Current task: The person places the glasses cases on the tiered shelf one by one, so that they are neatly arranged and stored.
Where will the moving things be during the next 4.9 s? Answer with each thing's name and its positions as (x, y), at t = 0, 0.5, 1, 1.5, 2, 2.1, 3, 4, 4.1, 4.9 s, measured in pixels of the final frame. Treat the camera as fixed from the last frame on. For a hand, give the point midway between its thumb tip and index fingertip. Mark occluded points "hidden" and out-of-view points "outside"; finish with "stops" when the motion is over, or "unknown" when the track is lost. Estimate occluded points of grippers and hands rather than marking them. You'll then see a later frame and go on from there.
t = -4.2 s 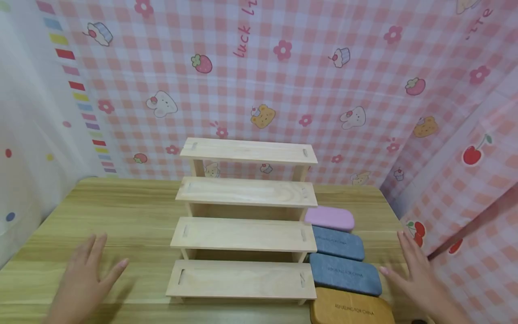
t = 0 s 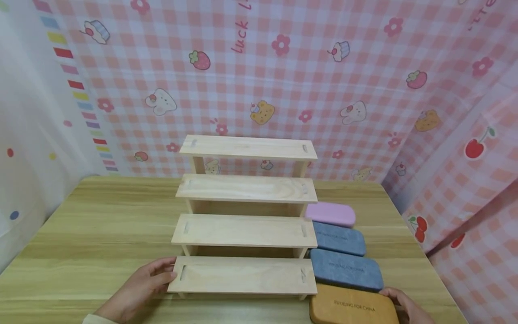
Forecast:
orange glasses case: hidden hidden (376, 288) (358, 250) (330, 220) (325, 215) (286, 169) (270, 144) (270, 143) (267, 141)

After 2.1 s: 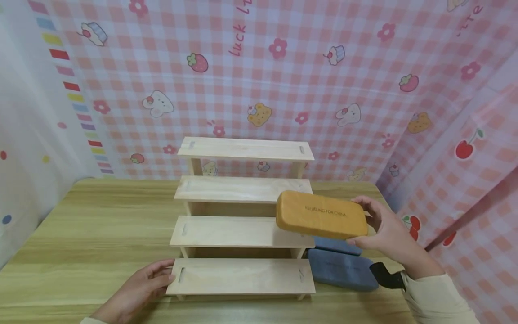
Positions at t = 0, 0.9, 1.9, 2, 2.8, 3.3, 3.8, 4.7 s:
orange glasses case: (322, 215) (284, 170) (268, 146) (268, 145) (265, 143) stops
right hand: (341, 217) (307, 174) (291, 149) (289, 148) (284, 144) (282, 142) (285, 137) (319, 161)

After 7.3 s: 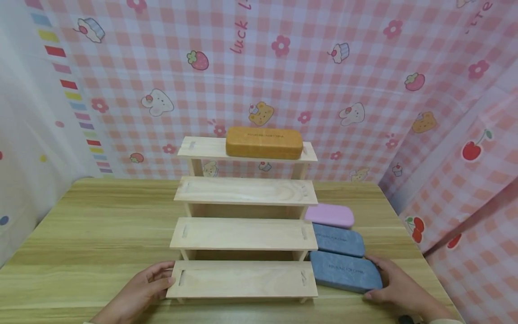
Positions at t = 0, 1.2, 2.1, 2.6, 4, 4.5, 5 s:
blue glasses case: (346, 272) (354, 273) (367, 247) (355, 222) (284, 185) (269, 184) (263, 185)
right hand: (357, 268) (369, 268) (383, 247) (372, 222) (305, 185) (290, 184) (282, 187)

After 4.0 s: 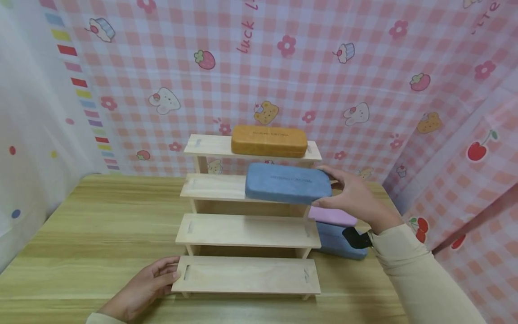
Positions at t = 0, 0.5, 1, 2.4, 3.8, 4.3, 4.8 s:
blue glasses case: (288, 184) (274, 182) (267, 183) stops
right hand: (309, 183) (294, 182) (286, 185) (288, 181) (333, 207) (343, 219) (345, 231)

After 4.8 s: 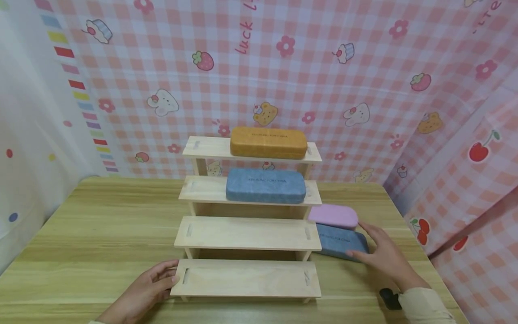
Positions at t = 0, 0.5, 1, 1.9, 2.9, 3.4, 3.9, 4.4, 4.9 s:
blue glasses case: (339, 242) (340, 242) (340, 242) (342, 242) (360, 237) (361, 235) (344, 236) (320, 234) (300, 230)
right hand: (346, 233) (345, 235) (345, 239) (349, 239) (373, 238) (373, 237) (360, 235) (335, 233) (318, 228)

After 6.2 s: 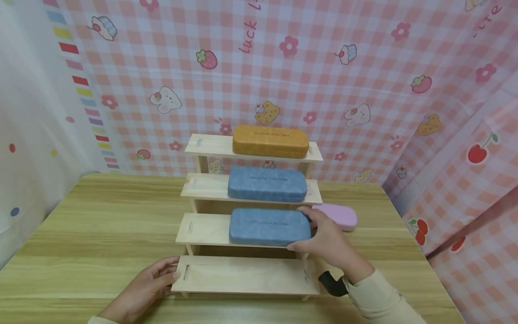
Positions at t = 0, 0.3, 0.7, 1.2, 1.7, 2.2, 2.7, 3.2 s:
right hand: (290, 223) (288, 223) (287, 224) (287, 223) (289, 223) (307, 222) (329, 218) (340, 213)

